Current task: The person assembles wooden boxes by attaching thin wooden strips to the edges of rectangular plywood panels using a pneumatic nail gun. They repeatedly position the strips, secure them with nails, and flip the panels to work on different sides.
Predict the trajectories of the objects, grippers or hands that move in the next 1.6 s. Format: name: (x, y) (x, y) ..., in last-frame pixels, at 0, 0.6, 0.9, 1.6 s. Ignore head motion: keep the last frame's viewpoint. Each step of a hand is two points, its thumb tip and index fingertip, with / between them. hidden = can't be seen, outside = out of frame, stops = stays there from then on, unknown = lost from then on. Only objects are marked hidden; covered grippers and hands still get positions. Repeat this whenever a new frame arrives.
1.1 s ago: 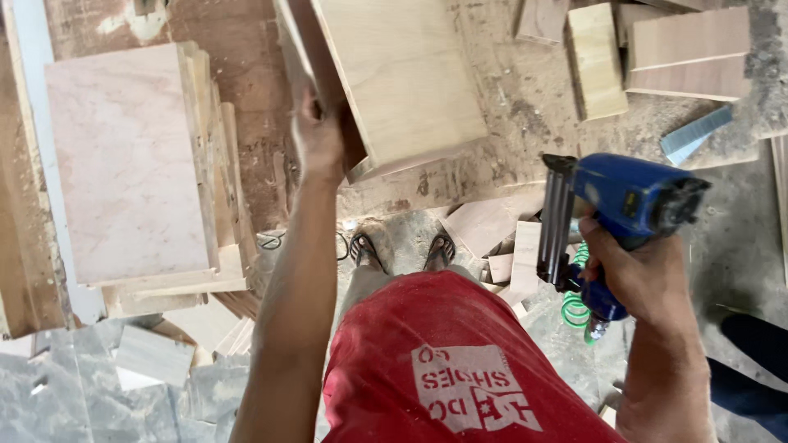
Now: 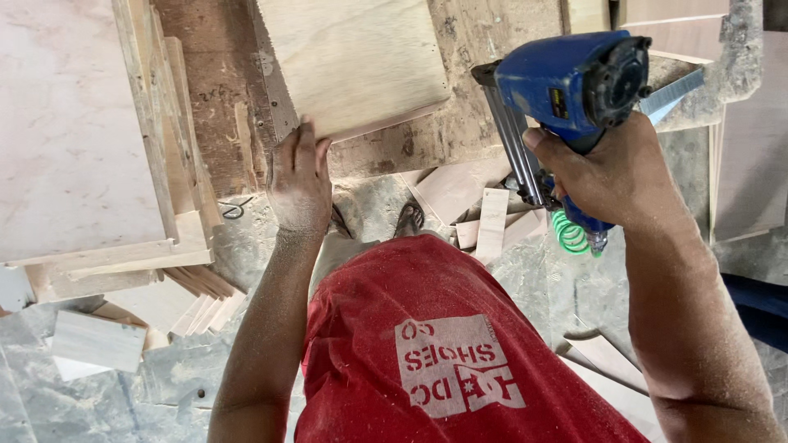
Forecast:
blue pneumatic nail gun: (560, 111) (514, 104) (505, 95) (498, 91)
left hand: (329, 142)/(310, 124) (311, 137)/(310, 127) stops
right hand: (537, 141)/(557, 176) (500, 137)/(535, 164) (490, 131)/(513, 145) (489, 130)/(529, 161)

